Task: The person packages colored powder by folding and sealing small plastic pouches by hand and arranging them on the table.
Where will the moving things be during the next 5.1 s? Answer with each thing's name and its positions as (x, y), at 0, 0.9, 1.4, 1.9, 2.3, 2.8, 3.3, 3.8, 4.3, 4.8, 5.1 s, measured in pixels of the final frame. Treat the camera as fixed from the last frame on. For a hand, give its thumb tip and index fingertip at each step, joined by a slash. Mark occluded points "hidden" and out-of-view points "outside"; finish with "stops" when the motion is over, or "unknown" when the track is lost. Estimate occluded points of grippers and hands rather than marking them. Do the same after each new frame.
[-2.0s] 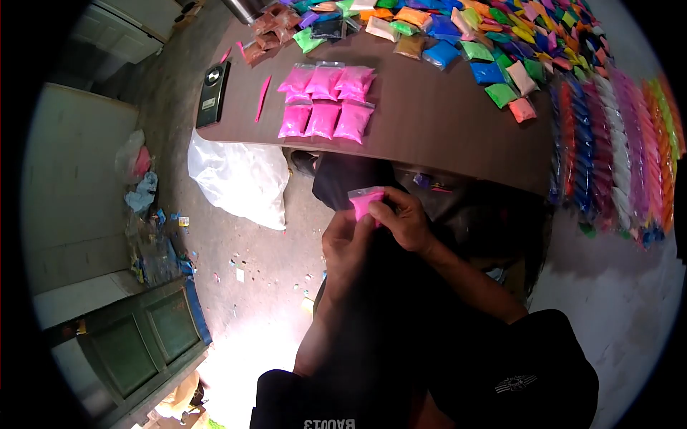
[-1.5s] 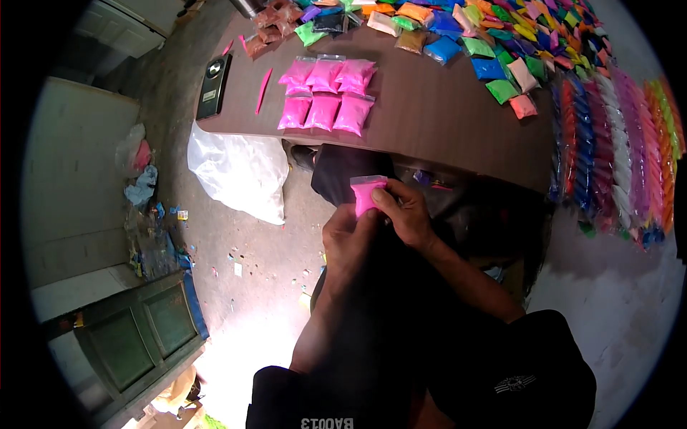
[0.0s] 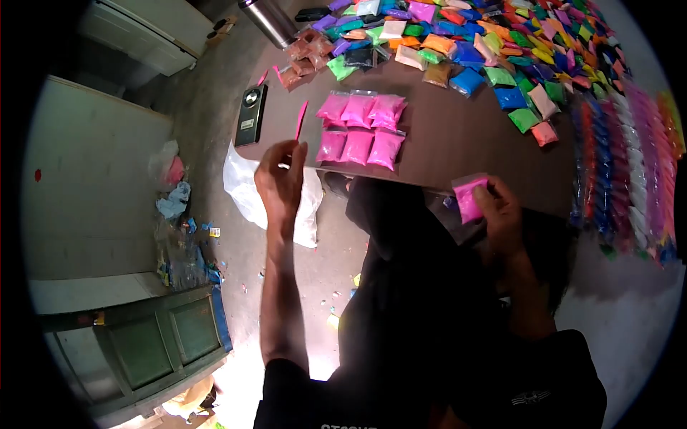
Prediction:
small pink powder pouch: (470, 198) (435, 234) (417, 254) (400, 264) (392, 268) (391, 266) (398, 261) (400, 263) (404, 259) (434, 238) (490, 226)
thin pink plastic knife tool: (301, 121) (379, 231) (379, 260) (367, 275) (366, 275) (367, 273) (371, 272) (382, 267) (389, 260) hidden hidden
left hand: (301, 147)/(294, 144) (366, 236)/(372, 229) (371, 265)/(373, 259) (360, 279)/(366, 275) (357, 280)/(363, 277) (359, 279)/(363, 275) (363, 276)/(367, 272) (376, 277)/(376, 269) (383, 269)/(382, 267) (415, 249)/(416, 243) (474, 230)/(480, 228)
right hand: (476, 188)/(468, 187) (435, 219)/(423, 227) (415, 240)/(408, 251) (397, 254)/(394, 258) (388, 259)/(386, 262) (388, 257)/(387, 261) (396, 252)/(392, 254) (399, 255)/(395, 253) (405, 251)/(399, 252) (433, 229)/(424, 225) (492, 216)/(482, 216)

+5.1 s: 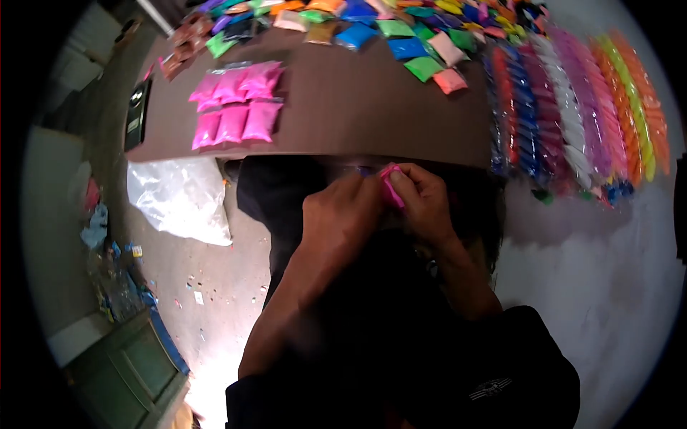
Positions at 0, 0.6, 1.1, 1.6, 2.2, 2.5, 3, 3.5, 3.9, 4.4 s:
small pink powder pouch: (393, 186) (400, 176) (397, 174) (399, 173) (397, 172) (397, 172) (398, 173) (404, 174) stops
left hand: (371, 192)/(378, 189) (386, 164)/(394, 159) (385, 164)/(389, 159) (385, 163)/(391, 160) (383, 161)/(385, 157) (379, 159)/(381, 155) (371, 164)/(371, 161) (375, 169)/(375, 165) (375, 172)/(376, 168) (386, 170)/(388, 166)
right hand: (393, 174)/(383, 176) (402, 161)/(392, 168) (402, 161)/(393, 168) (404, 161)/(395, 171) (404, 161)/(393, 171) (405, 159)/(395, 172) (405, 160)/(393, 170) (408, 163)/(398, 165) stops

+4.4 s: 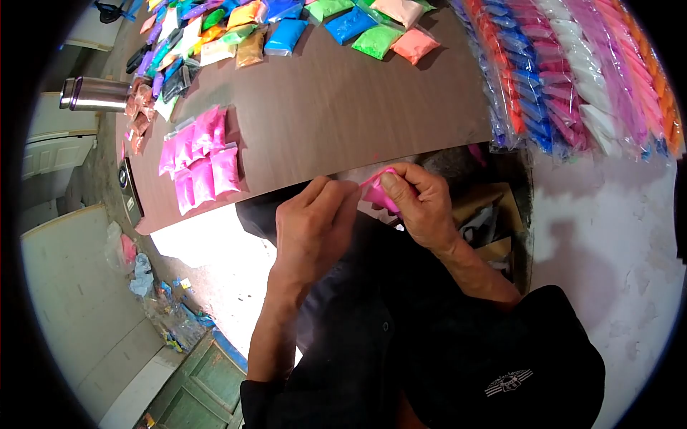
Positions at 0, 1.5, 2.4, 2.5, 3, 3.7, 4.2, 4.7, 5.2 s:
small pink powder pouch: (381, 190) (398, 182) (422, 206) (430, 203) (434, 194) (460, 188) (445, 185) (418, 188) (408, 198)
thin pink plastic knife tool: (364, 184) (380, 163) (389, 173) (394, 180) (384, 202) (373, 191) (365, 183) (396, 200) (361, 212)
left hand: (354, 194)/(353, 190) (370, 177)/(371, 175) (387, 183)/(387, 176) (387, 187)/(385, 173) (375, 208)/(361, 168) (396, 210)/(405, 185) (356, 189)/(359, 169) (384, 211)/(382, 204) (354, 218)/(351, 209)
right hand: (384, 178)/(376, 181) (404, 168)/(397, 177) (421, 193)/(412, 198) (428, 188)/(417, 194) (431, 184)/(423, 189) (463, 175)/(450, 172) (449, 173)/(438, 171) (414, 188)/(406, 177) (400, 204)/(392, 190)

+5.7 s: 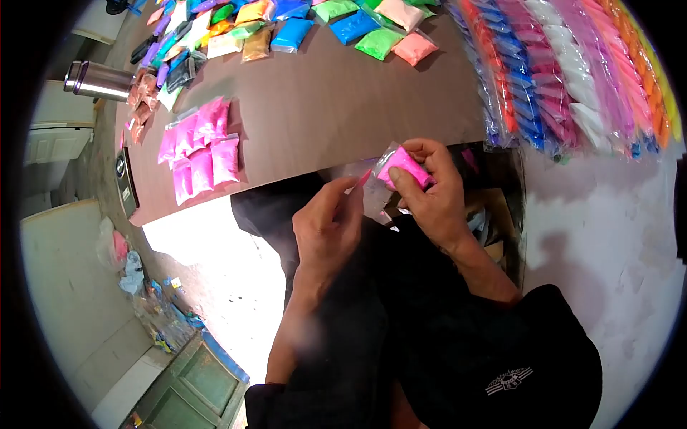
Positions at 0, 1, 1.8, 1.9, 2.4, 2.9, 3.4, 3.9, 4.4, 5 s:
small pink powder pouch: (403, 168) (406, 139) (411, 142) (411, 142) (411, 141) (414, 142) (414, 143) (415, 144) (414, 145) (405, 153)
thin pink plastic knife tool: (360, 182) (384, 137) (386, 131) (387, 130) (384, 128) (402, 126) (402, 126) (402, 126) (385, 133) (363, 142)
left hand: (355, 191)/(352, 181) (370, 151)/(378, 147) (382, 142)/(379, 138) (377, 134)/(377, 137) (375, 134)/(372, 135) (393, 133)/(388, 131) (397, 129)/(391, 128) (396, 135)/(390, 135) (388, 141)/(382, 142) (355, 151)/(346, 154)
right hand: (394, 169)/(405, 147) (402, 143)/(409, 132) (408, 144)/(414, 134) (407, 145)/(413, 134) (407, 145)/(414, 136) (408, 147)/(416, 136) (409, 148)/(418, 136) (408, 149)/(419, 138) (409, 148)/(418, 139) (402, 169)/(414, 140)

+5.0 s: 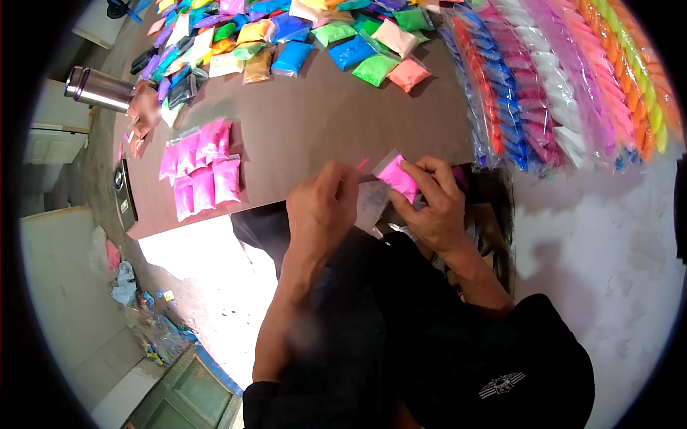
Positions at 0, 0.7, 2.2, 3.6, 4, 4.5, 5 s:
small pink powder pouch: (398, 177) (396, 173) (394, 173) (399, 162) (367, 143) stops
thin pink plastic knife tool: (360, 166) (382, 181) (372, 169) (346, 146) (321, 148) (363, 147) (367, 133)
left hand: (352, 175)/(343, 177) (376, 187)/(369, 185) (364, 173)/(358, 175) (340, 158)/(342, 143) (309, 161)/(307, 157) (355, 159)/(349, 157) (357, 140)/(352, 142)
right hand: (396, 192)/(407, 165) (409, 167)/(406, 165) (404, 170)/(407, 161) (407, 167)/(405, 157) (379, 146)/(384, 128) (386, 152)/(384, 139) (385, 152)/(383, 141)

